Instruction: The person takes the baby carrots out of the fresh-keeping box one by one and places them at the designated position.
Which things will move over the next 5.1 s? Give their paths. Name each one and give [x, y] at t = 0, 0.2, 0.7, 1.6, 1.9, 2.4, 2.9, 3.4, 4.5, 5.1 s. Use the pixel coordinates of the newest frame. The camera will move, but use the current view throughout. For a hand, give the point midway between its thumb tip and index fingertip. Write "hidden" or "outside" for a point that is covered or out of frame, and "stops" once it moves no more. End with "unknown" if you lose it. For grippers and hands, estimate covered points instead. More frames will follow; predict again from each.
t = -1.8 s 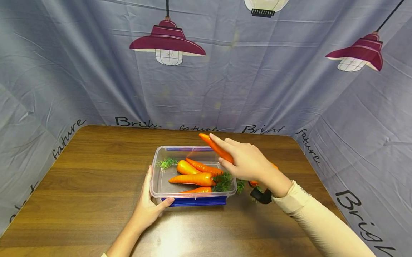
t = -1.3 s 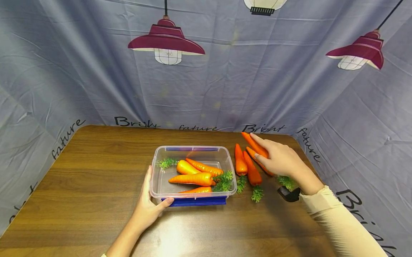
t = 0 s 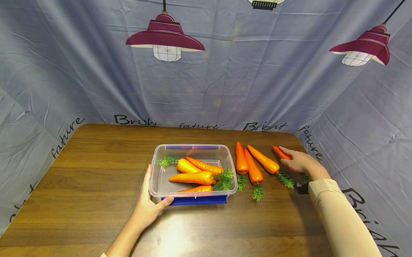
right hand: [284, 153] [284, 155] [282, 155] [282, 155] [281, 154] [281, 143] [244, 141] [209, 157] [194, 179] [191, 179]

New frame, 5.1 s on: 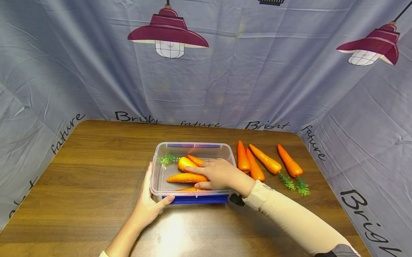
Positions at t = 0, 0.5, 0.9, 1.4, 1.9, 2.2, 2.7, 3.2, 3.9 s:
orange toy carrot: [191, 178] [192, 177] [193, 175] [199, 167] [224, 164] [247, 171] [264, 193] [257, 201] [253, 203]
right hand: [193, 178] [193, 177] [193, 176] [200, 167] [225, 165] [247, 169] [265, 192] [260, 199] [255, 203]

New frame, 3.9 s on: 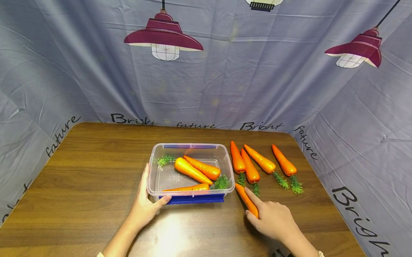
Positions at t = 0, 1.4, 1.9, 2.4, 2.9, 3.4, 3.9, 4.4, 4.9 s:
orange toy carrot: [248, 201] [247, 206] [247, 211] stops
right hand: [250, 201] [246, 204] [250, 193] [233, 165] [207, 159] [190, 163] [187, 168] [186, 166] [184, 167]

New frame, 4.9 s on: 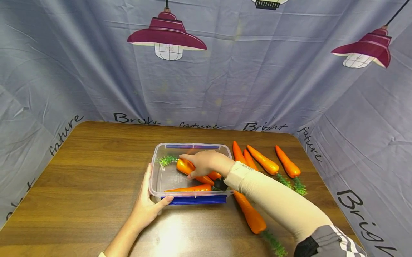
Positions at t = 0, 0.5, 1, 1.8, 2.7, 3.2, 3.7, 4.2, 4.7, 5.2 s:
orange toy carrot: [191, 171] [191, 171] [190, 171] [190, 168] [193, 161] [197, 159] [210, 158] [234, 163] [258, 179] [271, 199]
right hand: [186, 167] [186, 168] [186, 170] [187, 167] [190, 160] [194, 156] [205, 155] [228, 158] [252, 172] [266, 193]

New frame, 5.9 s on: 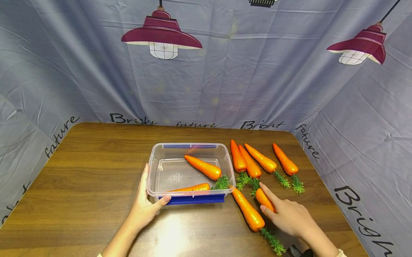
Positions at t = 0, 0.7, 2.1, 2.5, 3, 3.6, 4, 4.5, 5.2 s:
orange toy carrot: [267, 202] [263, 203] [264, 200] [264, 199] [265, 200] [268, 214] stops
right hand: [263, 196] [262, 197] [265, 194] [266, 193] [266, 192] [261, 170] [241, 158] [212, 150] [200, 162]

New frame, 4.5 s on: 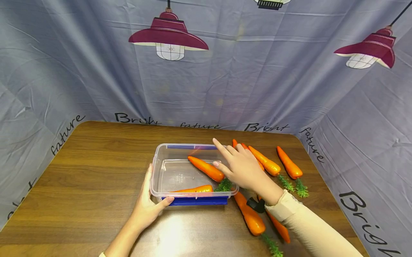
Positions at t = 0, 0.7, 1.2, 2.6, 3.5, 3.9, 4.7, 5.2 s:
orange toy carrot: [207, 169] [207, 169] [207, 169] [202, 167] [205, 156] [224, 156] [276, 183] [286, 194]
right hand: [217, 152] [204, 163] [203, 166] [201, 167] [203, 153] [221, 153] [272, 179] [283, 192]

